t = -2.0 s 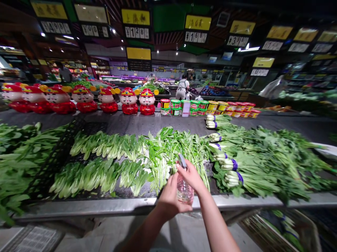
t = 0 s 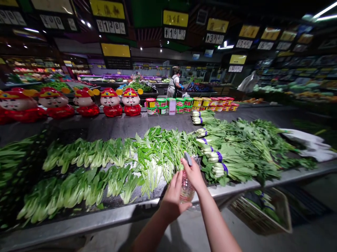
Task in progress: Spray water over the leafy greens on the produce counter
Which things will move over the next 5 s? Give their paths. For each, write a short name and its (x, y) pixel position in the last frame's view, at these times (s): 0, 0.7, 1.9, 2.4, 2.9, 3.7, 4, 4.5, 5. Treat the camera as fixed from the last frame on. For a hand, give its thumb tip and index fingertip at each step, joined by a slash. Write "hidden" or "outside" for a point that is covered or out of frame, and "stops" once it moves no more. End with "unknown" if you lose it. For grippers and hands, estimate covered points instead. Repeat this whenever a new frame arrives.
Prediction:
clear pink spray bottle: (187, 185) (185, 185) (205, 182) (208, 179) (210, 180) (216, 189) (215, 194) (215, 201) (215, 204)
left hand: (189, 206)/(181, 173) (188, 208)/(178, 172) (210, 205)/(195, 171) (213, 200)/(200, 168) (218, 202)/(201, 169) (224, 211)/(206, 176) (225, 220)/(207, 181) (223, 227)/(207, 186) (222, 231)/(207, 189)
right hand: (183, 159)/(182, 154) (180, 158)/(178, 161) (196, 157)/(194, 161) (201, 154)/(198, 155) (201, 155)/(198, 156) (207, 162)/(204, 163) (206, 166)/(205, 171) (206, 171)/(202, 172) (205, 174)/(203, 176)

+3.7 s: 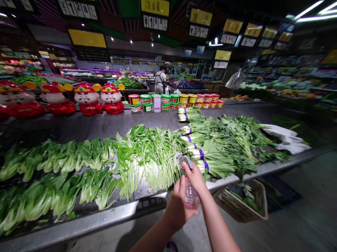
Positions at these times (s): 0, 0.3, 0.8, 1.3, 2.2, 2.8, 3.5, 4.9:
clear pink spray bottle: (191, 190) (189, 195) (188, 202) (188, 206) (186, 208) (182, 205) (176, 196) (162, 181)
left hand: (197, 213)/(183, 177) (197, 222)/(183, 182) (195, 230)/(182, 188) (193, 233)/(181, 191) (191, 234)/(178, 193) (188, 230)/(174, 190) (182, 218)/(169, 184) (171, 197)/(156, 170)
right hand: (183, 162)/(182, 163) (182, 166)/(182, 171) (181, 172)/(179, 172) (181, 175)/(180, 177) (177, 176)/(176, 178) (172, 174)/(172, 177) (166, 169)/(166, 167) (153, 156)/(153, 159)

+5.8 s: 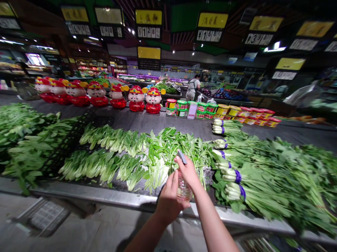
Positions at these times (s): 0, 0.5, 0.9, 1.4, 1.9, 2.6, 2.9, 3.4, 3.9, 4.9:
clear pink spray bottle: (183, 183) (180, 188) (175, 188) (173, 194) (176, 197) (184, 213) (188, 220) (188, 232) outside outside
left hand: (192, 202)/(177, 172) (191, 208)/(174, 175) (189, 210)/(169, 175) (189, 216)/(167, 179) (188, 216)/(168, 185) (200, 229)/(173, 199) (204, 235)/(176, 205) (204, 250)/(175, 213) outside/(169, 229) outside
right hand: (176, 156)/(174, 159) (172, 159)/(172, 165) (168, 160)/(166, 163) (164, 165)/(163, 169) (166, 169)/(164, 172) (169, 182)/(168, 186) (170, 188)/(170, 194) (170, 195)/(171, 202) (165, 206)/(165, 212) (185, 231)/(183, 222)

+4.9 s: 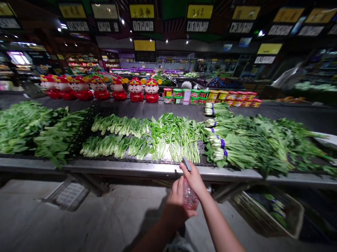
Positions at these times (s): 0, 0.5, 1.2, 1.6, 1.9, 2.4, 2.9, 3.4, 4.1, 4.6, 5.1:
clear pink spray bottle: (190, 192) (193, 195) (201, 182) (202, 173) (205, 169) (206, 168) (210, 171) (204, 164) (195, 160) (181, 159) (171, 158)
left hand: (197, 217)/(183, 178) (199, 224)/(185, 179) (207, 208)/(196, 167) (206, 195)/(197, 159) (210, 190)/(199, 156) (211, 188)/(201, 156) (217, 192)/(205, 159) (216, 180)/(197, 153) (207, 173)/(188, 151) (192, 172)/(176, 151) (177, 170)/(166, 151)
right hand: (181, 163)/(180, 163) (183, 166)/(183, 167) (197, 155)/(194, 158) (199, 149)/(197, 146) (199, 146)/(197, 144) (202, 146)/(201, 141) (207, 148)/(204, 150) (198, 142)/(195, 139) (188, 140)/(185, 138) (175, 140)/(173, 141) (163, 139)/(163, 144)

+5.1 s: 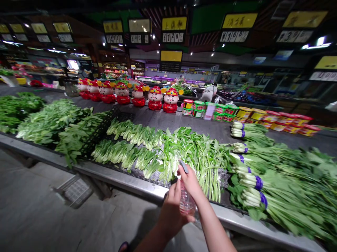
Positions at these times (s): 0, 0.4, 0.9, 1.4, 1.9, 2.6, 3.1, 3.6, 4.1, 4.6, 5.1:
clear pink spray bottle: (186, 196) (178, 186) (170, 183) (162, 177) (156, 178) (148, 175) (142, 170) (149, 178) (158, 189) (168, 193) (181, 196)
left hand: (195, 225)/(180, 180) (185, 207)/(172, 173) (176, 203)/(164, 171) (166, 196)/(157, 167) (162, 196)/(151, 167) (152, 193)/(142, 165) (146, 187)/(137, 160) (154, 197)/(145, 167) (164, 211)/(152, 175) (178, 216)/(164, 176) (187, 222)/(177, 179)
right hand: (179, 165)/(177, 170) (170, 159)/(168, 160) (163, 156)/(161, 159) (155, 152)/(155, 158) (148, 154)/(149, 158) (139, 153)/(140, 155) (133, 147)/(134, 153) (142, 154)/(143, 158) (152, 162)/(151, 165) (163, 164)/(162, 168) (176, 164)/(175, 170)

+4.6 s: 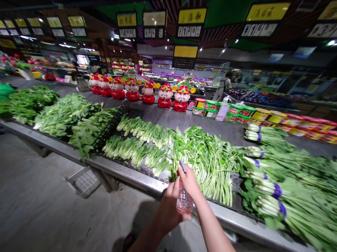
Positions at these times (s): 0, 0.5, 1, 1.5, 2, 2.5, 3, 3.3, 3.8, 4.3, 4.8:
clear pink spray bottle: (184, 195) (197, 199) (202, 201) (203, 207) (200, 213) (190, 212) (182, 211) (178, 203) (169, 181) (156, 174) (140, 166)
left hand: (196, 220)/(179, 177) (204, 226)/(192, 181) (216, 232)/(196, 185) (214, 228)/(193, 187) (211, 231)/(188, 189) (202, 227)/(179, 191) (196, 224)/(174, 190) (187, 213)/(170, 184) (174, 194)/(162, 169) (159, 185)/(151, 163) (144, 176)/(136, 155)
right hand: (178, 165)/(176, 169) (192, 166)/(190, 172) (197, 170)/(192, 168) (195, 176)/(192, 176) (189, 179)/(187, 183) (177, 178)/(177, 184) (169, 177)/(169, 184) (167, 172)/(166, 177) (160, 157)/(159, 159) (149, 151)/(149, 155) (136, 144)/(137, 150)

